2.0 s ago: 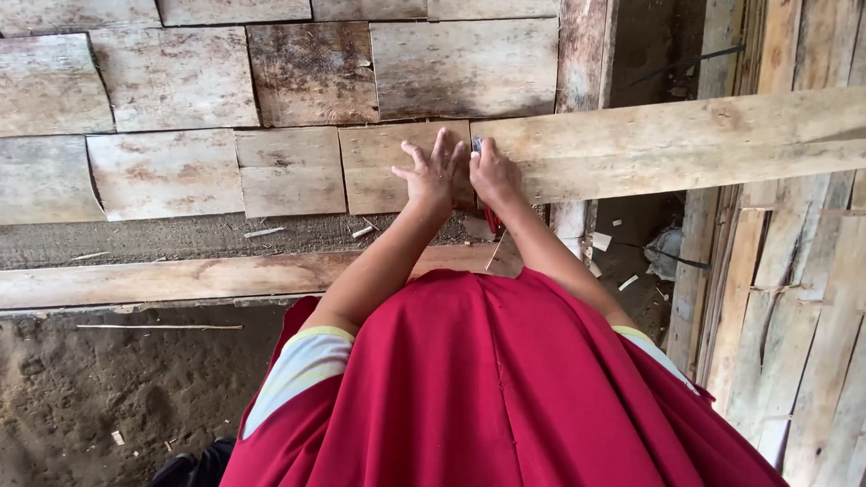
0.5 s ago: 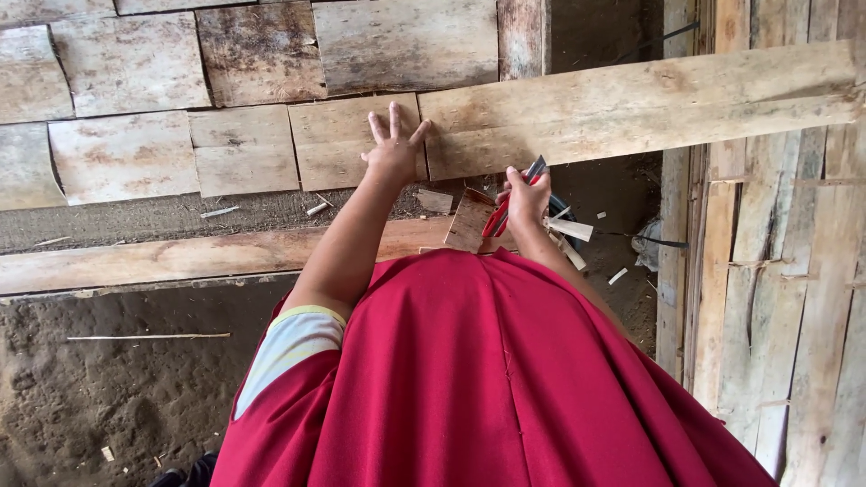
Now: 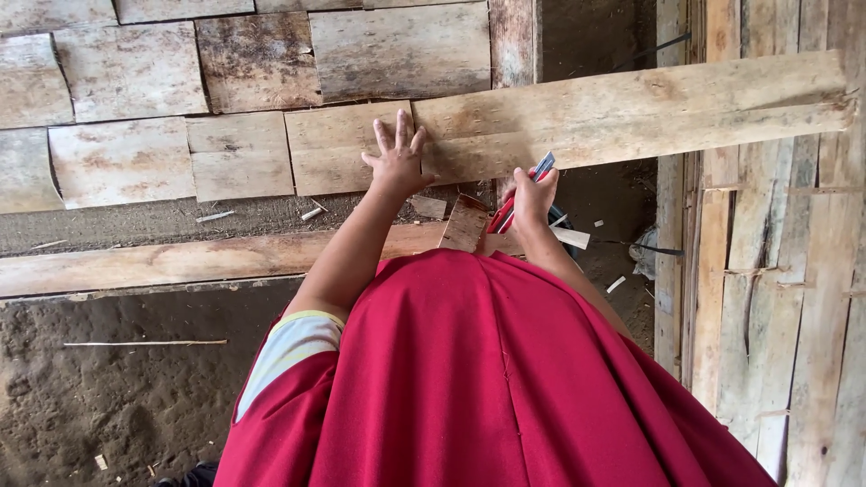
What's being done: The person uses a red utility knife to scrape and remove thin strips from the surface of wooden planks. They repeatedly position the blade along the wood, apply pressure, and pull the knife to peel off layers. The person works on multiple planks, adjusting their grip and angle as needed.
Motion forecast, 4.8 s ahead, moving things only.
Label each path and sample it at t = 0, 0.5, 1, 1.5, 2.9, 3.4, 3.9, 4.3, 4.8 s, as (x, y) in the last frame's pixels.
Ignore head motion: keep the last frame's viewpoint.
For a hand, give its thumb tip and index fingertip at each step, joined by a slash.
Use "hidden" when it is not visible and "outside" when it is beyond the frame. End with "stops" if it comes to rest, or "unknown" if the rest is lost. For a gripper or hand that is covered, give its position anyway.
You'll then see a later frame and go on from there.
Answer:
red utility knife: (521, 195) (540, 193) (548, 189) (548, 190) (518, 161) (500, 118) (499, 118) (499, 135) (499, 173)
left hand: (433, 180)/(421, 132) (436, 182)/(421, 134) (432, 182)/(424, 127) (430, 180)/(439, 129) (464, 162)/(473, 127) (461, 168)/(482, 124) (459, 156)/(479, 127) (458, 157)/(483, 125) (465, 159)/(484, 126)
right hand: (512, 171)/(527, 170) (548, 170)/(561, 170) (562, 162)/(571, 166) (562, 165)/(574, 169) (522, 126)/(522, 128) (491, 114)/(499, 115) (485, 120)/(496, 114) (490, 129)/(496, 138) (493, 182)/(499, 171)

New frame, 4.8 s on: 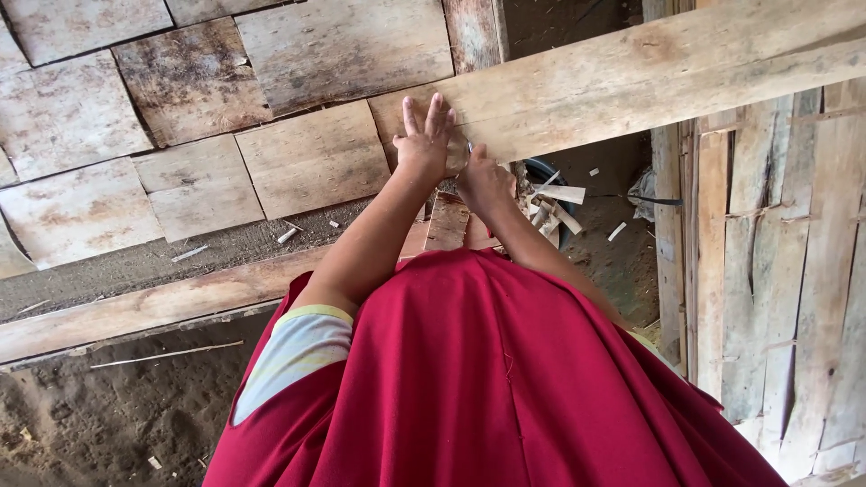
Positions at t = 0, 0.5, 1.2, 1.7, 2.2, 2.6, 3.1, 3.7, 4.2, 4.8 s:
red utility knife: (475, 165) (476, 147) (478, 120) (464, 99) (476, 134) (479, 159) (472, 141) (476, 167) (508, 174) (550, 183)
left hand: (437, 156)/(452, 115) (440, 160)/(453, 108) (440, 159)/(449, 113) (432, 152)/(448, 112) (434, 153)/(449, 113) (440, 158)/(452, 113) (448, 154)/(461, 115) (448, 154)/(460, 116) (453, 163)/(466, 118) (438, 165)/(453, 110)
right hand: (470, 176)/(474, 162) (477, 200)/(484, 180) (471, 123)/(478, 121) (455, 99)/(464, 96) (452, 109)/(466, 106) (460, 140)/(471, 146) (466, 137)/(469, 143) (470, 180)/(477, 166) (485, 188)/(481, 182) (551, 154)/(563, 161)

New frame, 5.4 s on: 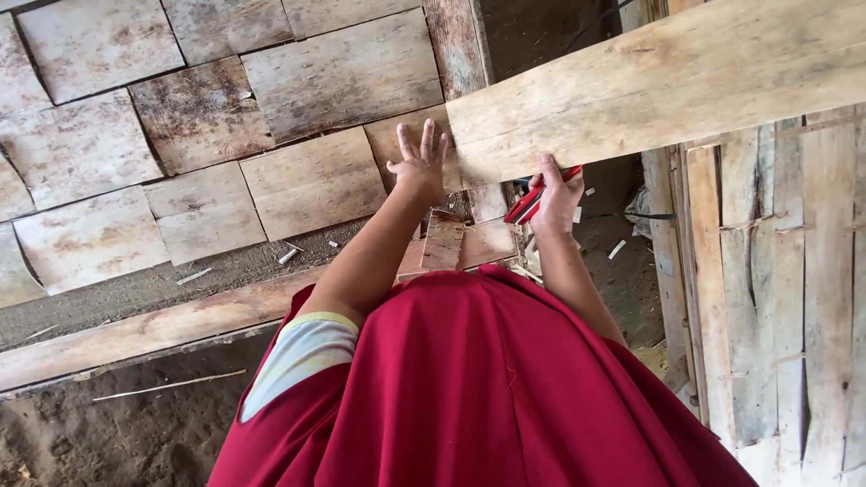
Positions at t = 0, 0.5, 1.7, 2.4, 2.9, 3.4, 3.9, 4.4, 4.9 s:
red utility knife: (541, 196) (544, 199) (445, 138) (395, 65) (388, 3) (407, 125) (382, 173) stops
long pale wood veneer strip: (658, 82) (663, 72) outside outside outside hidden hidden hidden hidden
left hand: (432, 199)/(443, 139) (427, 204)/(441, 142) (356, 141)/(385, 135) (255, 56)/(268, 63) outside (332, 158)/(323, 127) (350, 213)/(325, 176) (352, 222)/(324, 179) (351, 222)/(325, 181)
right hand: (544, 158)/(558, 162) (543, 157)/(558, 162) (436, 86)/(451, 93) (391, 2)/(400, 11) outside (388, 142)/(391, 120) (376, 191)/(364, 153) stops

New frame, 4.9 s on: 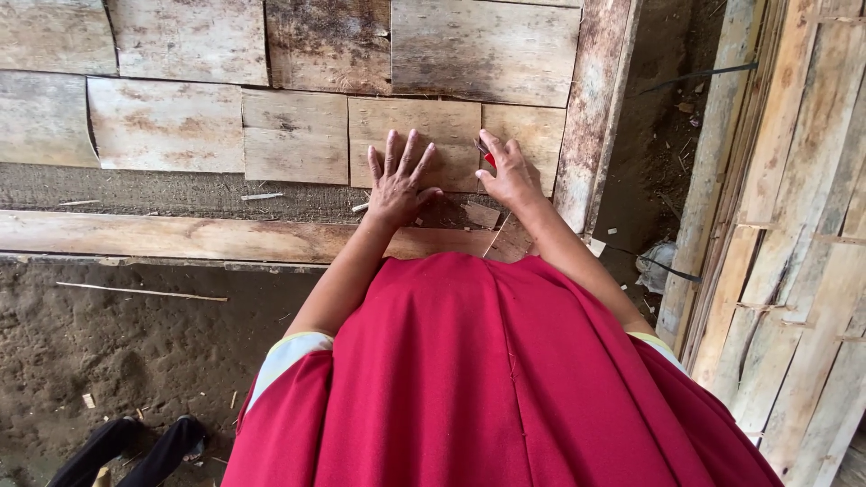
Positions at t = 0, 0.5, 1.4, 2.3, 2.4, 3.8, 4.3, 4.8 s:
red utility knife: (492, 158) (491, 158) (490, 158) (491, 157) (491, 157) (559, 154) (559, 94) (559, 63)
left hand: (444, 194)/(433, 146) (440, 196)/(429, 152) (414, 197)/(421, 155) (414, 196)/(419, 155) (424, 192)/(424, 153) (494, 167)/(500, 125) (489, 95)/(485, 52) (489, 69)/(482, 52)
right hand: (477, 172)/(480, 133) (478, 171)/(481, 129) (475, 172)/(477, 132) (474, 173)/(478, 131) (474, 172)/(478, 129) (536, 150)/(545, 122) (545, 93)/(550, 62) (549, 68)/(557, 51)

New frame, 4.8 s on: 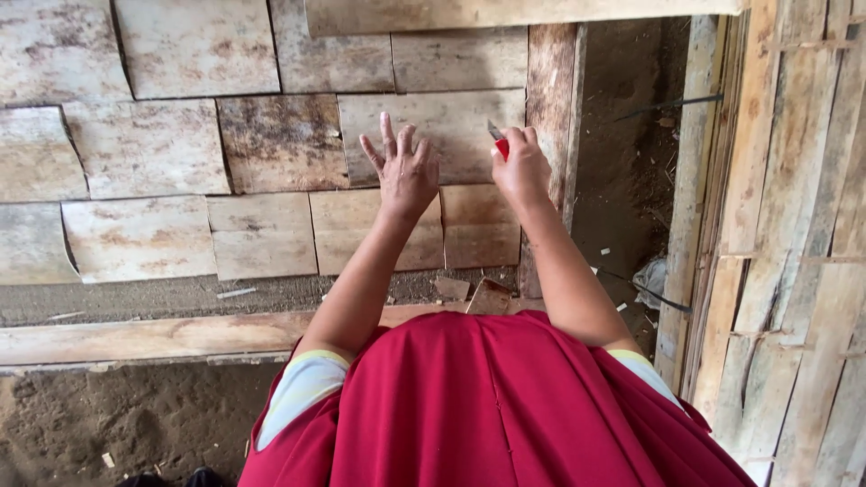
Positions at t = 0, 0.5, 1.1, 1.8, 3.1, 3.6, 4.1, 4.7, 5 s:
red utility knife: (505, 149) (522, 70) (542, 55) (494, 295) (407, 245) (399, 192) (483, 225) (386, 248) (320, 267)
long pale wood veneer strip: (528, 9) (528, 9) outside (441, 138) (438, 206) (424, 166) (482, 131) (488, 135) (488, 135)
left hand: (437, 162)/(428, 150) (457, 96)/(458, 77) (465, 85)/(465, 67) (378, 224)/(384, 214) (279, 325)/(277, 310) (328, 258)/(331, 246) (410, 178)/(409, 185) (270, 240)/(273, 228) (194, 269)/(203, 255)
right hand: (496, 154)/(502, 138) (517, 31)/(532, 31) (554, 17)/(548, 33) (461, 287)/(461, 277) (396, 243)/(395, 240) (392, 190)/(390, 176) (477, 221)/(480, 212) (373, 255)/(371, 234) (295, 278)/(280, 249)

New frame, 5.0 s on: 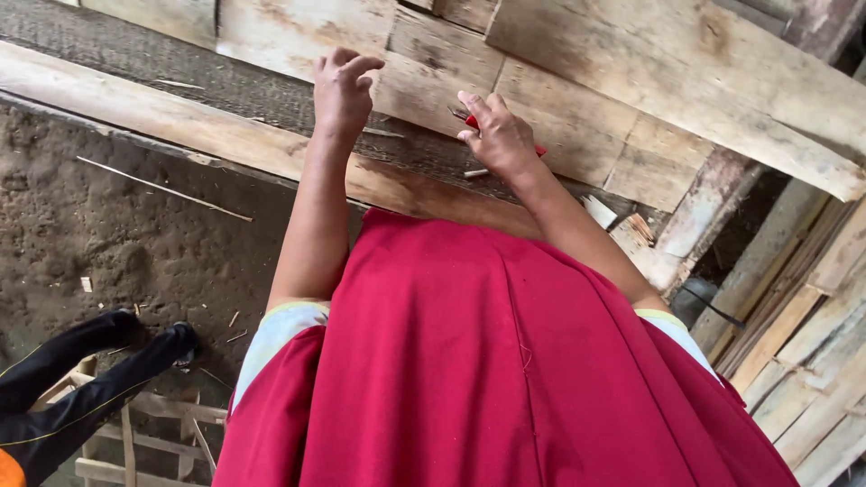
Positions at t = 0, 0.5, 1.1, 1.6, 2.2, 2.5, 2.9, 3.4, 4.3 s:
red utility knife: (495, 133) (467, 110) (439, 96) (428, 111) (428, 110) (429, 110) (438, 114) (445, 117) (464, 121)
left hand: (362, 80)/(380, 66) (362, 71)/(387, 50) (360, 67)/(390, 43) (378, 68)/(377, 66) (390, 78)/(383, 66) (391, 83)/(386, 67) (396, 81)/(393, 78) (411, 95)/(394, 79) (401, 78)/(397, 72)
right hand: (461, 135)/(462, 96) (421, 124)/(428, 73) (422, 105)/(431, 79) (387, 103)/(378, 84) (400, 100)/(377, 93) (401, 105)/(377, 97) (404, 104)/(402, 112) (401, 105)/(395, 103) (431, 114)/(429, 117)

